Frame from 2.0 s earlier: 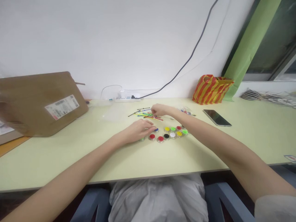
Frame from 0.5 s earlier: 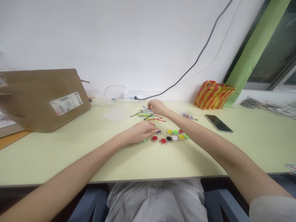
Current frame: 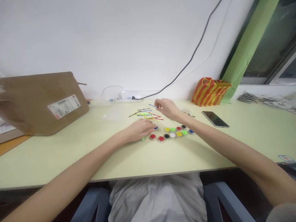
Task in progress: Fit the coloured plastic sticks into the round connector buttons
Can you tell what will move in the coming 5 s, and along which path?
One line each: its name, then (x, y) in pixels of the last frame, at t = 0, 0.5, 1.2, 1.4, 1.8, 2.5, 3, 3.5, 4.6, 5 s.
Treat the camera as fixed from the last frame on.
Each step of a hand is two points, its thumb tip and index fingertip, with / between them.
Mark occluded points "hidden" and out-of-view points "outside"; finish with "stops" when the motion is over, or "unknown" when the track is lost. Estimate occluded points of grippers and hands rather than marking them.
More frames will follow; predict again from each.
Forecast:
blue plastic stick: (154, 106) (153, 119) (155, 123) (155, 123) (154, 121) (156, 125) stops
left hand: (154, 131)/(158, 130) (149, 120)/(148, 123) (148, 123)/(150, 125) (148, 124)/(150, 126) (149, 124)/(150, 126) (150, 126)/(151, 127) (150, 127)/(151, 128) (150, 126)/(155, 128) (151, 128)/(155, 131) (150, 128)/(154, 133)
right hand: (159, 108)/(156, 108) (156, 121)/(154, 121) (159, 124)/(158, 124) (160, 124)/(159, 125) (159, 118)/(161, 121) (160, 124)/(161, 127) (161, 125)/(160, 127) stops

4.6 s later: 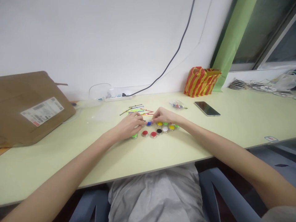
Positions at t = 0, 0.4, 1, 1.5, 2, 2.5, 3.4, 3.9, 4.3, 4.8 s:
blue round connector button: (149, 124) (149, 124) (149, 123) (148, 123) (163, 105) (163, 114) (165, 111) hidden hidden hidden
blue plastic stick: (148, 123) (149, 123) (148, 123) (146, 123) (160, 104) (161, 114) (163, 111) hidden hidden hidden
yellow round connector button: (160, 124) (160, 124) (160, 124) (160, 124) (160, 124) (160, 124) (160, 124) (160, 124) (156, 123) (149, 124)
left hand: (142, 126)/(147, 128) (141, 126)/(147, 130) (143, 125)/(147, 127) (141, 124)/(146, 125) (137, 120)/(144, 114) (138, 123)/(143, 123) (139, 124)/(143, 124) (139, 123)/(142, 125) stops
right hand: (152, 123)/(155, 125) (152, 123)/(154, 124) (152, 122)/(153, 124) (149, 123)/(149, 124) (162, 105)/(163, 106) (162, 114)/(163, 114) (165, 111)/(162, 110) (159, 121)/(160, 122) (153, 121)/(152, 123) (153, 126)/(153, 126)

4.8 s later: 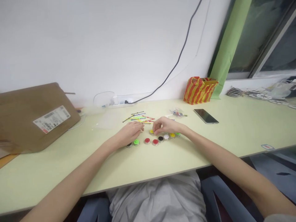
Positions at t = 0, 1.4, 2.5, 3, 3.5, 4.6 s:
yellow plastic stick: hidden (148, 118) (152, 118) (149, 124) (149, 125) (147, 128)
left hand: (141, 130)/(144, 133) (144, 132)/(148, 132) (143, 132)/(155, 124) (143, 133)/(155, 126) (143, 132)/(154, 128) (144, 131)/(150, 131)
right hand: (155, 133)/(155, 133) (160, 124)/(149, 122) (157, 117)/(156, 118) (152, 125)/(151, 126) (151, 125)/(152, 127) (153, 128)/(151, 131)

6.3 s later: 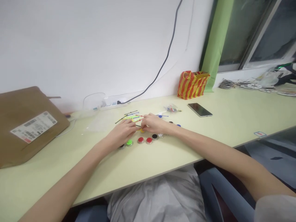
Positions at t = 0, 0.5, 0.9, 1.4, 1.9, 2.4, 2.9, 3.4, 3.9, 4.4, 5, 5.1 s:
yellow round connector button: (142, 131) (141, 126) (160, 116) (160, 118) stops
yellow plastic stick: (140, 128) (141, 125) (157, 116) (158, 117) stops
green round connector button: hidden hidden (160, 128) (160, 128) (160, 128) (150, 128) (147, 132) stops
green plastic stick: hidden hidden hidden hidden hidden hidden hidden (131, 119) (129, 111) (138, 121) (140, 125) (141, 125)
left hand: (136, 130)/(142, 131) (133, 126)/(140, 127) (127, 122)/(136, 113) (131, 127)/(142, 118) (133, 130)/(144, 120) (132, 127)/(141, 125) (134, 130)/(139, 133) (125, 122)/(126, 117) (125, 123)/(127, 119) (135, 127)/(138, 125) (136, 128)/(137, 131) (137, 129)/(137, 132)
right hand: (144, 129)/(143, 132) (142, 125)/(144, 128) (158, 114)/(159, 115) (159, 119)/(156, 115) (158, 128)/(150, 119) (149, 125)/(151, 126) (141, 121)/(141, 122) (135, 122)/(135, 122) (135, 110)/(134, 113) (143, 122)/(145, 125) (147, 125)/(147, 128) (147, 126)/(148, 128)

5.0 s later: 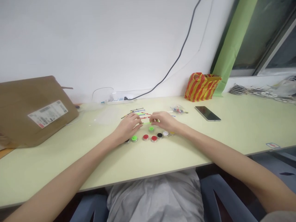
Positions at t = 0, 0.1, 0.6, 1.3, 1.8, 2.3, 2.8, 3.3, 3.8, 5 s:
green round connector button: (152, 129) (152, 129) (152, 129) (152, 129) (151, 130) (151, 129) (158, 118) (164, 107) (165, 118) (167, 116)
green plastic stick: (146, 121) (147, 122) (149, 126) (143, 130) (145, 128) (157, 124) (153, 126) (166, 107) (166, 118) (169, 115)
left hand: (142, 125)/(142, 128) (143, 126)/(142, 129) (144, 128)/(143, 131) (145, 129)/(142, 132) (143, 128)/(143, 133) (144, 128)/(141, 132) (144, 128)/(142, 131) (142, 123)/(146, 114) (141, 125)/(147, 116) (141, 126)/(147, 118)
right hand: (152, 123)/(152, 125) (153, 124)/(153, 126) (156, 127)/(157, 130) (157, 126)/(159, 130) (157, 129)/(155, 132) (155, 127)/(155, 130) (152, 127)/(151, 129) (164, 109)/(163, 111) (164, 119)/(163, 121) (168, 119)/(165, 111)

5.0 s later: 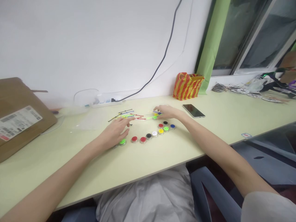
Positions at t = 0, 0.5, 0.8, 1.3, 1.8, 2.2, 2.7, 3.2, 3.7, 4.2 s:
red round connector button: (160, 126) (160, 126) (161, 125) (155, 126) (138, 128) stops
red plastic stick: (138, 115) (138, 115) (138, 115) (138, 115) (134, 117) (132, 112) (135, 116) (135, 126) (135, 123) (135, 126)
left hand: (129, 129)/(135, 120) (130, 129)/(135, 124) (130, 128)/(135, 124) (128, 127)/(134, 123) (130, 129)/(136, 129) (129, 129)/(138, 129) (131, 131)/(140, 130) (128, 127)/(134, 125) (130, 128)/(135, 124) (129, 127)/(133, 128)
right hand: (157, 119)/(154, 111) (158, 114)/(153, 110) (162, 125)/(162, 124) (155, 128)/(155, 128) (138, 119)/(135, 119) (134, 113)/(132, 114) (139, 122)/(139, 122) (140, 124)/(137, 126) (138, 123)/(135, 125) (140, 124)/(137, 127)

